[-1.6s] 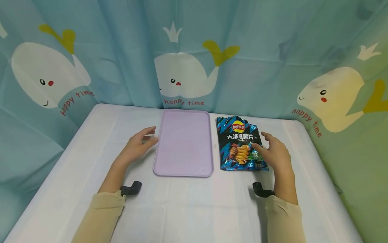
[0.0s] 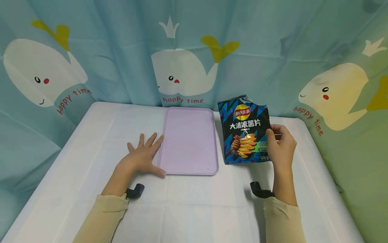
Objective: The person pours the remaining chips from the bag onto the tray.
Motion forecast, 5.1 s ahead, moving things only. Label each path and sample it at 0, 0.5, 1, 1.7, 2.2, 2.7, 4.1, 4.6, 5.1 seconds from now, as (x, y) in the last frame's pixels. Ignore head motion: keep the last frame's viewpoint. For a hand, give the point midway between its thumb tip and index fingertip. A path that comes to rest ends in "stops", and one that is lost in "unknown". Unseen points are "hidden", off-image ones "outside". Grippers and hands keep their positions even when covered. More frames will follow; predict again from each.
blue and black Lay's chip bag: (244, 131) (239, 129) (230, 133) (221, 135) (221, 137) (218, 135) (216, 127) stops
right hand: (271, 127) (266, 121) (255, 124) (242, 121) (231, 119) (221, 115) (218, 106) (222, 102) (219, 106)

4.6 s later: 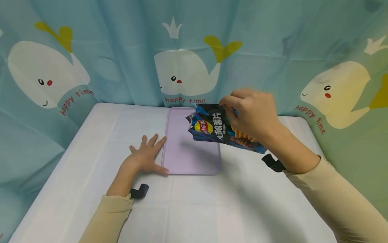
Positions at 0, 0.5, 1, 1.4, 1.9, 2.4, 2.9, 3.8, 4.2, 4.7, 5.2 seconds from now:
right hand: (225, 102) (223, 106) (221, 109) (219, 108) (220, 109) (224, 102) (221, 104) (219, 109) (220, 110) (218, 112) (217, 111)

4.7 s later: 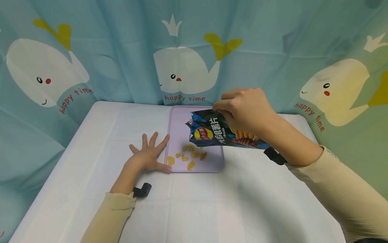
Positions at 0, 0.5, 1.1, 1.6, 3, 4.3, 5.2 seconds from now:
right hand: (218, 110) (217, 109) (215, 111) (216, 112) (215, 111) (219, 108) (260, 126)

